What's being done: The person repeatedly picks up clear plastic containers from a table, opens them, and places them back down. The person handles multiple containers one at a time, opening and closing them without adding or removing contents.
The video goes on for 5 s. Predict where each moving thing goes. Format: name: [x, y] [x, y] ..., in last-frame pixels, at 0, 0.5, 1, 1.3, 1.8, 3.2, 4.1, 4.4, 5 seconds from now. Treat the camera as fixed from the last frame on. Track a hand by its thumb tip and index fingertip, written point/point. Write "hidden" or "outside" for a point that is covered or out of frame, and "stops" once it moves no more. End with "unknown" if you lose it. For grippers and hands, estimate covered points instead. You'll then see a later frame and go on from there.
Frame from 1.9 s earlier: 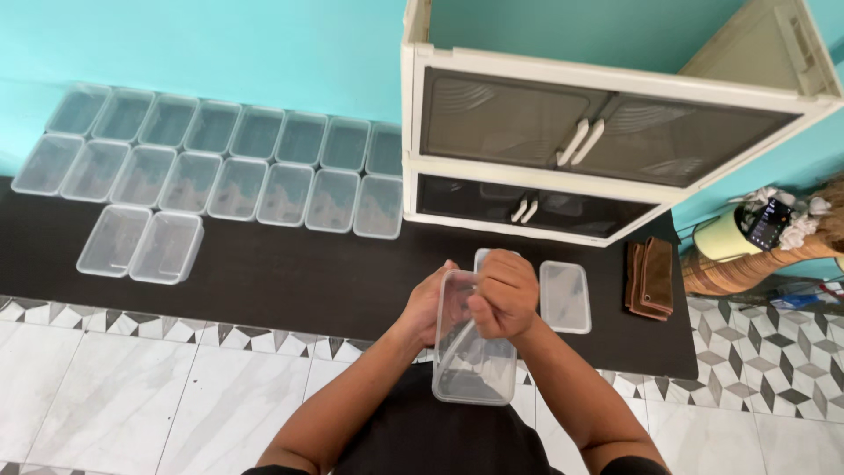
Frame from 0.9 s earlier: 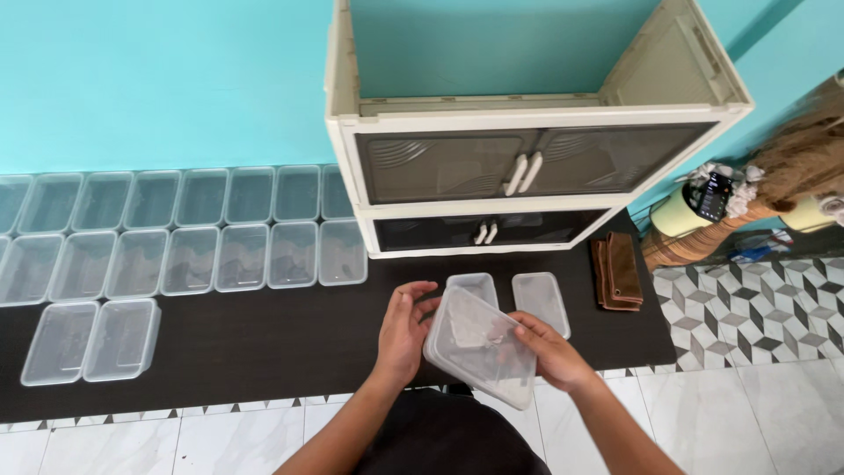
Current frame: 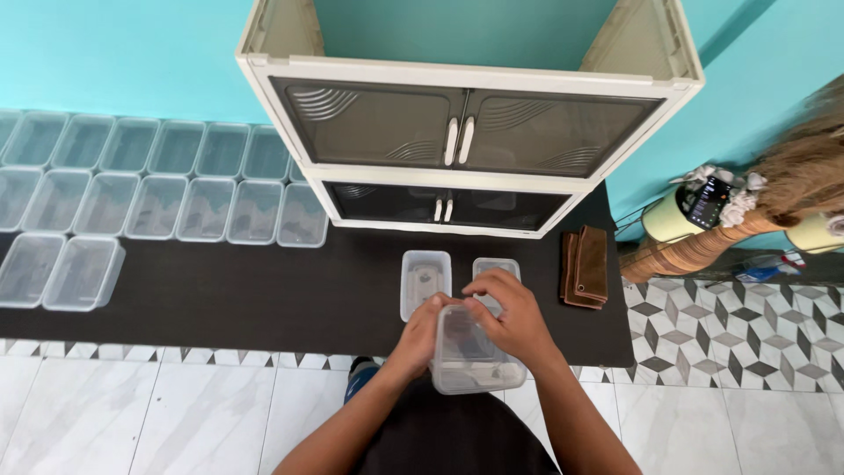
clear plastic container: [479, 351] [494, 369] [498, 369] [501, 370] [495, 360] [474, 354] [451, 349] [427, 363] [405, 368]
clear plastic lid: [481, 348] [499, 369] [505, 367] [507, 368] [522, 371] [487, 351] [457, 347] [434, 361] [411, 367]
left hand: [438, 296]/[463, 310] [456, 323]/[468, 321] [462, 317]/[472, 326] [461, 315]/[473, 320] [456, 306]/[472, 321] [427, 298]/[450, 283] [411, 290]/[433, 283] [401, 292]/[421, 291] [385, 287]/[405, 289]
right hand: [465, 303]/[468, 294] [426, 330]/[457, 328] [441, 321]/[463, 333] [440, 327]/[460, 334] [479, 329]/[491, 338] [495, 325]/[498, 283] [387, 294]/[406, 291] [359, 302]/[398, 300] [340, 294]/[375, 304]

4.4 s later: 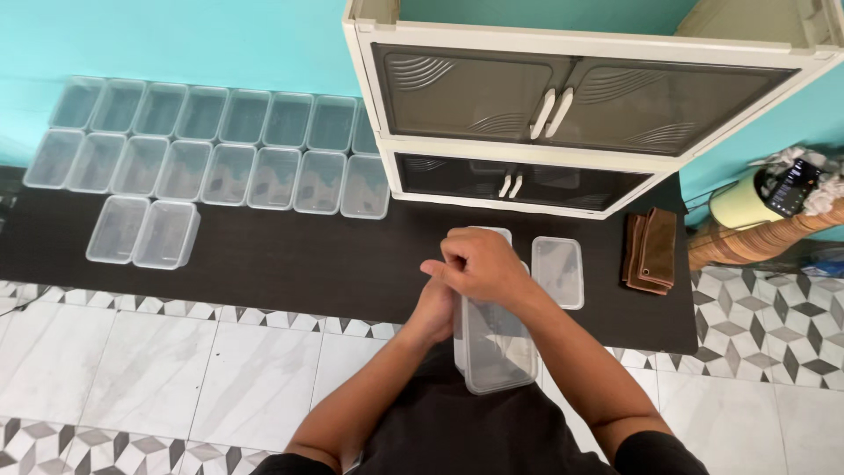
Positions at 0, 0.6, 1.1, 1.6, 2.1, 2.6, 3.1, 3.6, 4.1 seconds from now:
clear plastic container: [492, 331] [471, 336] [468, 329] [459, 315] [430, 269] [456, 297] [457, 307] [482, 337] [483, 346]
clear plastic lid: [500, 330] [478, 335] [475, 342] [460, 312] [430, 266] [458, 295] [458, 306] [485, 334] [487, 345]
left hand: [459, 261]/[478, 260] [444, 256]/[465, 258] [438, 261]/[453, 269] [417, 245]/[442, 249] [362, 241]/[386, 233] [403, 255]/[434, 257] [406, 263]/[435, 272] [444, 280]/[467, 282] [449, 285]/[467, 284]
right hand: [427, 268]/[465, 267] [408, 260]/[443, 271] [445, 258]/[460, 273] [433, 272]/[436, 240] [490, 291]/[475, 272] [501, 282]/[490, 265] [475, 277]/[482, 246] [415, 289]/[440, 291] [413, 287]/[438, 298]

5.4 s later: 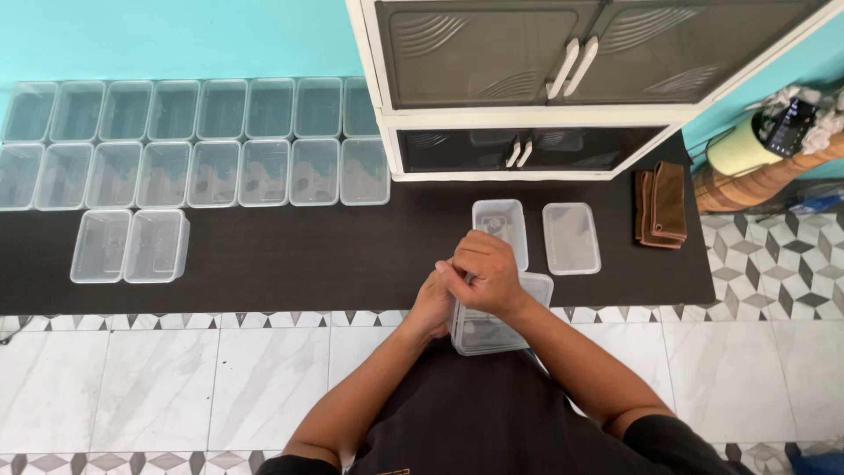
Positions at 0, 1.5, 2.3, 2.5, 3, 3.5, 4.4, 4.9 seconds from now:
clear plastic container: [498, 315] [489, 291] [430, 267] [429, 263] [410, 261] [409, 262] [410, 270] [410, 270]
clear plastic lid: [504, 313] [492, 289] [429, 264] [428, 260] [409, 258] [407, 259] [440, 251] [473, 263]
left hand: [461, 263]/[474, 272] [435, 248]/[465, 251] [370, 245]/[384, 247] [361, 258]/[373, 260] [374, 270]/[367, 259] [384, 278]/[365, 261] [399, 268]/[396, 251] [425, 264]/[428, 246]
right hand: [440, 264]/[459, 277] [482, 236]/[487, 222] [471, 274]/[469, 259] [469, 275]/[472, 257] [443, 279]/[448, 259] [437, 290]/[449, 252] [483, 263]/[484, 249] [518, 263]/[516, 254]

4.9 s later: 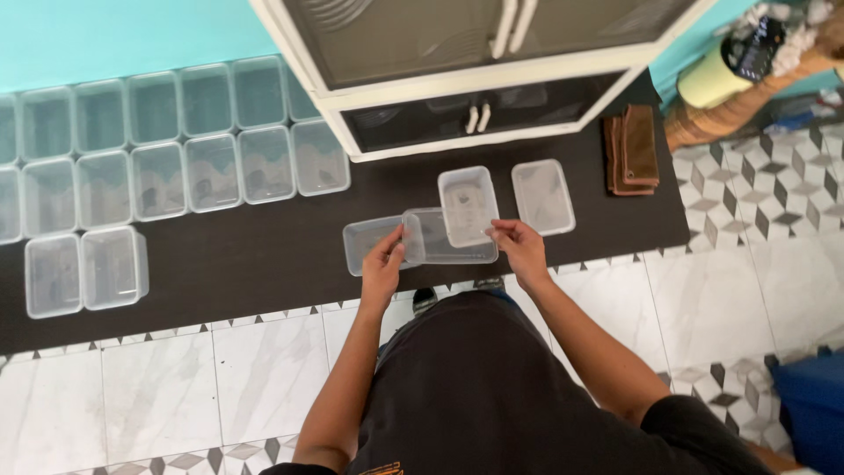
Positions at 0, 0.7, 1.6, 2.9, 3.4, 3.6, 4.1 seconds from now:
clear plastic lid: [450, 236] [507, 230] [560, 199] [559, 204] [561, 203] [561, 203] [563, 190]
left hand: [400, 245]/[401, 226] [465, 211]/[476, 193] [538, 214]/[528, 198] [549, 221]/[532, 207] [551, 217]/[535, 206] [549, 215]/[536, 203] [525, 226]/[517, 212]
right hand: [495, 230]/[493, 220] [547, 228]/[544, 224] [587, 224]/[587, 216] [584, 233]/[585, 218] [585, 233]/[586, 217] [587, 231]/[587, 216] [580, 213]/[576, 199]

